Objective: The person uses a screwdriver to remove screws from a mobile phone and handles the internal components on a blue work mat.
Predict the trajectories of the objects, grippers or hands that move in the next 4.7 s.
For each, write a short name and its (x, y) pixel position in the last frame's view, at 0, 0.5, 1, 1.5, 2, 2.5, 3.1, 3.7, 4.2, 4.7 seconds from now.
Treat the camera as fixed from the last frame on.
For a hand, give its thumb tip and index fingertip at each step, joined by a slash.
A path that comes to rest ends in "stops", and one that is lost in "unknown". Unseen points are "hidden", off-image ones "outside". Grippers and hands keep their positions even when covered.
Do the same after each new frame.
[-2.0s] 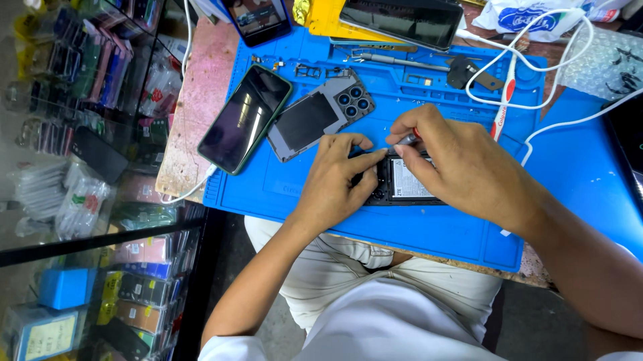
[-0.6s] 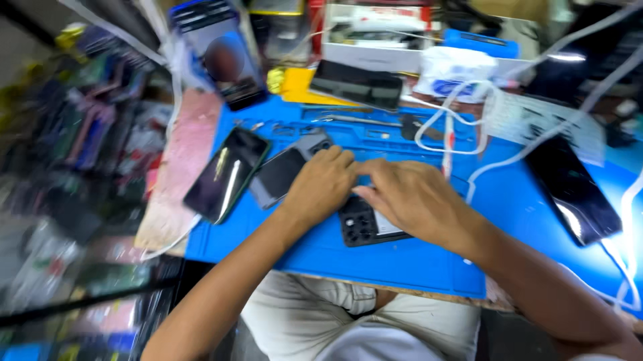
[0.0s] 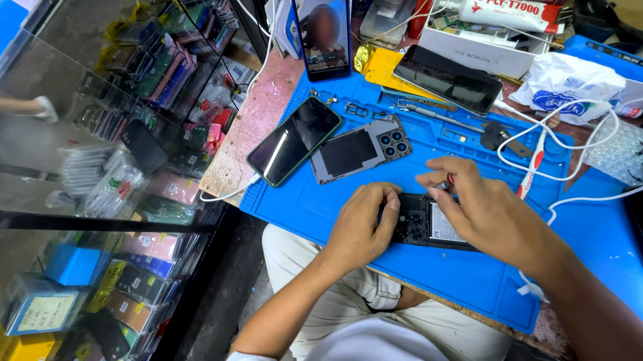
silver precision screwdriver with red cap: (444, 183) (448, 187) (467, 175) (450, 183) (455, 183) (455, 195) (435, 190) (463, 212) (438, 211) (445, 197)
left hand: (396, 201)/(392, 199) (396, 200)/(393, 199) (377, 176)/(380, 179) (377, 171)/(383, 177) (370, 170)/(376, 175) (404, 212)/(412, 202) (394, 211)/(409, 195) (427, 161)/(437, 154) (431, 165)/(443, 144) (437, 145)/(437, 142)
right hand: (430, 193)/(443, 161) (434, 196)/(451, 166) (450, 177)/(483, 162) (440, 182)/(481, 174) (443, 184)/(486, 174) (444, 201)/(465, 188) (421, 200)/(438, 181) (473, 226)/(477, 211) (459, 226)/(459, 214) (438, 205)/(443, 190)

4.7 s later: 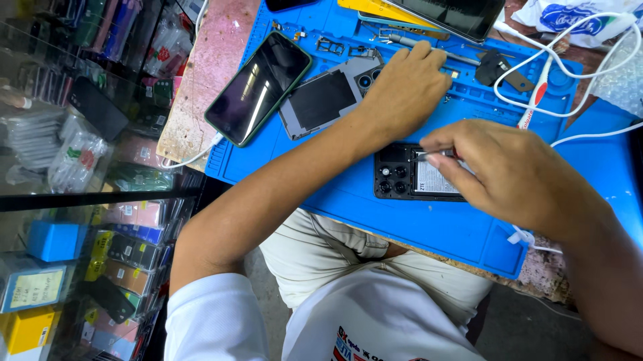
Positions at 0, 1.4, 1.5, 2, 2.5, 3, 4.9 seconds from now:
silver precision screwdriver with red cap: (442, 152) (442, 135) (438, 135) (463, 142) (465, 141) (440, 130) hidden
left hand: (434, 90)/(435, 86) (380, 156)/(373, 153) (382, 156)/(374, 153) (361, 140)/(366, 142) (361, 135)/(364, 141) (375, 155)/(381, 142) unknown
right hand: (434, 162)/(440, 144) (422, 149)/(438, 116) (418, 148)/(439, 117) (435, 144)/(491, 123) (442, 145)/(503, 123) (415, 140)/(452, 112) (353, 156)/(350, 139)

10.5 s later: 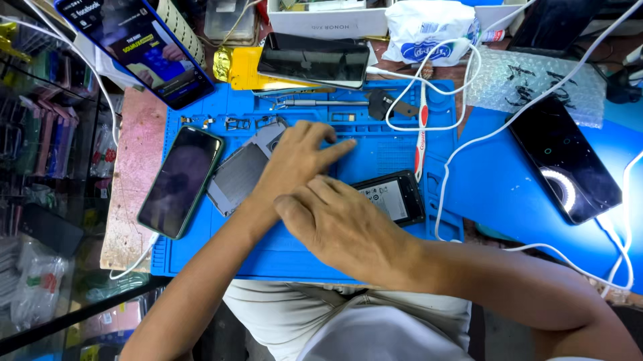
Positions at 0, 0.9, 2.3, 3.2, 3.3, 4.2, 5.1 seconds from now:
silver precision screwdriver with red cap: hidden hidden (300, 213) (287, 208) (287, 206) (322, 220) hidden
left hand: (327, 168)/(348, 142) (331, 164)/(330, 151) (282, 223)/(284, 217) (249, 203)/(262, 206) (244, 204)/(258, 204) (309, 249)/(314, 227) (308, 248)/(312, 224)
right hand: (298, 224)/(288, 203) (291, 226)/(296, 210) (283, 220)/(292, 198) (278, 206)/(298, 195) (278, 203)/(298, 192) (318, 228)/(329, 210) (317, 256)/(319, 238)

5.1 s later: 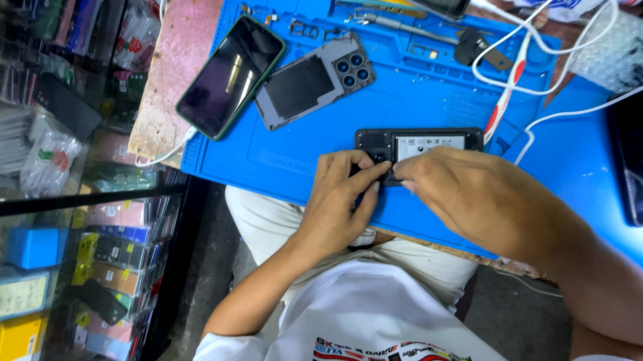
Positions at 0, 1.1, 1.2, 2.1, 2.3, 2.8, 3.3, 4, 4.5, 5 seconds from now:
silver precision screwdriver with red cap: hidden hidden hidden (415, 177) (418, 174) (411, 177) (445, 151) (437, 145) (430, 143) (437, 147)
left hand: (374, 189)/(387, 163) (424, 97)/(420, 89) (417, 86)/(411, 76) (365, 153)/(363, 140) (351, 134)/(355, 107) (323, 86)/(315, 60) (352, 134)/(355, 130) (303, 2)/outside (312, 22)/(303, 16) (351, 112)/(361, 126)
right hand: (405, 196)/(414, 177) (408, 187)/(409, 156) (404, 184)/(410, 154) (410, 188)/(423, 161) (406, 184)/(423, 161) (403, 191)/(414, 167) (433, 160)/(455, 144) (427, 142)/(466, 139) (414, 144)/(453, 135) (425, 147)/(472, 139)

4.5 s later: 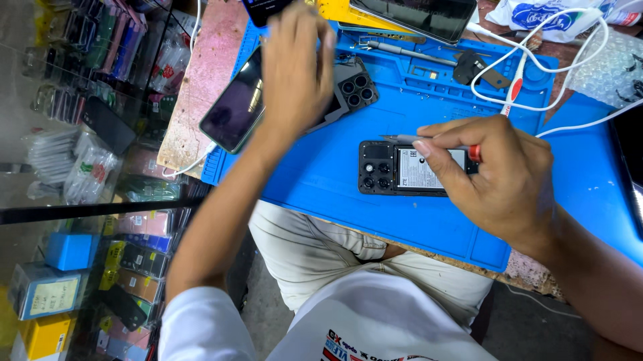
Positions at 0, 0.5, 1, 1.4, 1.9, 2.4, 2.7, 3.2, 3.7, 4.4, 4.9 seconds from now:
silver precision screwdriver with red cap: (432, 143) (437, 146) (433, 144) (405, 152) (405, 157) hidden hidden hidden hidden hidden (385, 155)
left hand: (328, 40)/(321, 35) (362, 119)/(371, 132) (361, 129)/(370, 141) (357, 183)/(374, 158) (358, 187)/(376, 154) (352, 162)/(360, 123) (398, 120)/(410, 93) (424, 113)/(430, 102) (423, 101)/(426, 89) (352, 143)/(349, 142) (359, 156)/(354, 153)
right hand: (418, 145)/(453, 135) (427, 147)/(469, 138) (428, 148)/(465, 134) (392, 159)/(413, 137) (384, 165)/(401, 139) (374, 167)/(387, 139) (383, 180)/(394, 147) (386, 175)/(400, 145) (383, 174)/(393, 150) (372, 168)/(381, 142) (384, 163)/(392, 137)

